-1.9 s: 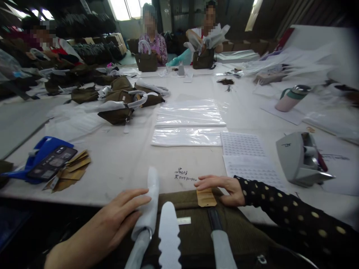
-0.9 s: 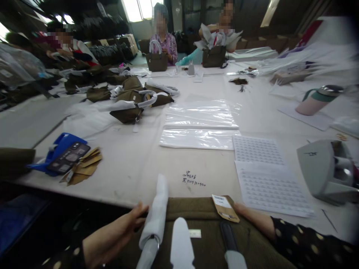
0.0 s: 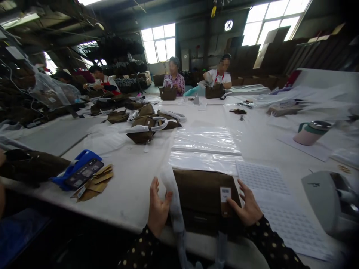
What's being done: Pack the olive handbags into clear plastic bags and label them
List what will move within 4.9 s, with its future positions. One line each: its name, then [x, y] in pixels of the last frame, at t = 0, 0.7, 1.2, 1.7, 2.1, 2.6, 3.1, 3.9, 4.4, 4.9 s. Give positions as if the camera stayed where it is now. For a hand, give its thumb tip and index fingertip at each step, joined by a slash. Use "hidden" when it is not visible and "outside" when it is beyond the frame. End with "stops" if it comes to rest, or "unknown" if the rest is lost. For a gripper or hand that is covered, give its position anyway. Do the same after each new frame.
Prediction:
olive handbag with wrapped handles: [202, 200] [201, 195] [200, 193] [199, 170] stops
left hand: [170, 192]/[160, 179] [196, 182]/[193, 163] [187, 171]/[188, 157] [187, 158]/[185, 158] [187, 160]/[184, 162] [187, 161]/[184, 161] [186, 167]/[183, 166] [185, 162]/[183, 162] [188, 152]/[186, 148] [172, 150]/[173, 152]
right hand: [230, 198]/[238, 180] [206, 190]/[211, 172] [211, 190]/[212, 172] [213, 167]/[212, 160] [216, 143]/[216, 138] [216, 121]/[218, 121] [197, 133]/[197, 132] [193, 135]/[194, 130] [211, 155]/[207, 155] [216, 154]/[216, 156]

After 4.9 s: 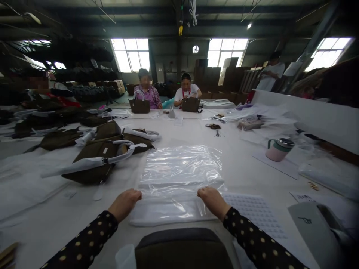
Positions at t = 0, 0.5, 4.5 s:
left hand: [138, 198]/[140, 202] [139, 186]/[132, 189] unknown
right hand: [199, 195]/[199, 197] [188, 185]/[194, 178] unknown

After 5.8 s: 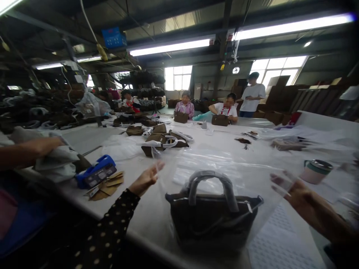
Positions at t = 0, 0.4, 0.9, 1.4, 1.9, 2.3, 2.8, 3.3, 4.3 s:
olive handbag with wrapped handles: [212, 218] [210, 210] [207, 180] [202, 191] [202, 191] [202, 191] [202, 191] [202, 191] [200, 196]
clear plastic bag: [212, 202] [211, 197] [208, 189] [204, 207] stops
small white label sticker: hidden hidden hidden hidden hidden hidden hidden [263, 220] [186, 170]
left hand: [156, 173]/[162, 159] [165, 152]/[167, 157] [171, 177]/[171, 185] [156, 216]/[168, 213] [260, 220]/[257, 212] [257, 219]/[252, 211] [260, 218]/[257, 213] [255, 217]/[256, 214] [188, 192]/[185, 183]
right hand: [290, 185]/[276, 173] [264, 163]/[266, 166] [255, 201]/[255, 207] [278, 263]/[269, 253] [283, 253]/[279, 243] [283, 252]/[278, 245] [264, 223]/[262, 221] [267, 226]/[264, 227] [186, 172]/[188, 173]

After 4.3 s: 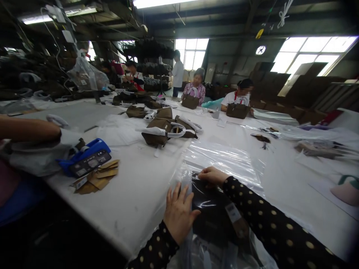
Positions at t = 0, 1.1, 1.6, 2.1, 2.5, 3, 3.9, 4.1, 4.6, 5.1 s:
olive handbag with wrapped handles: [213, 213] [215, 202] [203, 220] [232, 253] [221, 214] [207, 192] [208, 182] [208, 184] [213, 188] [222, 165]
clear plastic bag: [213, 224] [210, 206] [210, 203] [234, 227] [229, 196] [212, 182] [209, 173] [209, 174] [217, 177] [235, 150]
right hand: [196, 178]/[199, 179] [152, 241]/[155, 232] [291, 178]/[290, 185] unknown

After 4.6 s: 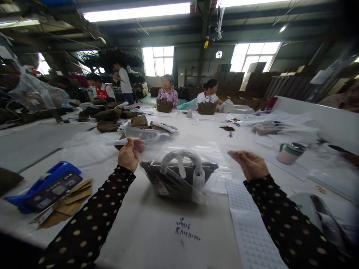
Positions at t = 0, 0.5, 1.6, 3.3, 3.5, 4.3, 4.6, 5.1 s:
olive handbag with wrapped handles: [179, 180] [184, 159] [189, 196] [187, 192] [186, 192] [184, 192] [190, 193] [189, 206]
clear plastic bag: [182, 170] [190, 144] [193, 219] [190, 210] [188, 210] [192, 218] [193, 216] [189, 219]
left hand: [129, 137]/[138, 141] [131, 109]/[141, 115] [161, 222]/[162, 223] [187, 220]/[185, 203] [187, 219]/[183, 202] [181, 220]/[179, 203] outside/[204, 260] outside
right hand: [244, 155]/[241, 151] [256, 113]/[254, 117] outside outside outside unknown

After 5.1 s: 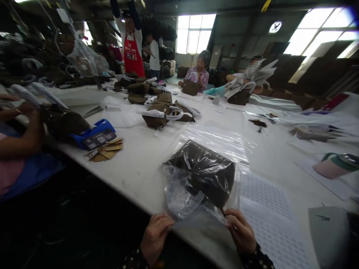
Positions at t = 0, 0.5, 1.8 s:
olive handbag with wrapped handles: [201, 176] [194, 175] [191, 170]
clear plastic bag: [199, 185] [191, 183] [190, 176]
left hand: [170, 227]/[175, 224] [166, 216]/[171, 204] [182, 190]/[184, 178]
right hand: [229, 225]/[225, 221] [200, 204]/[206, 214] outside

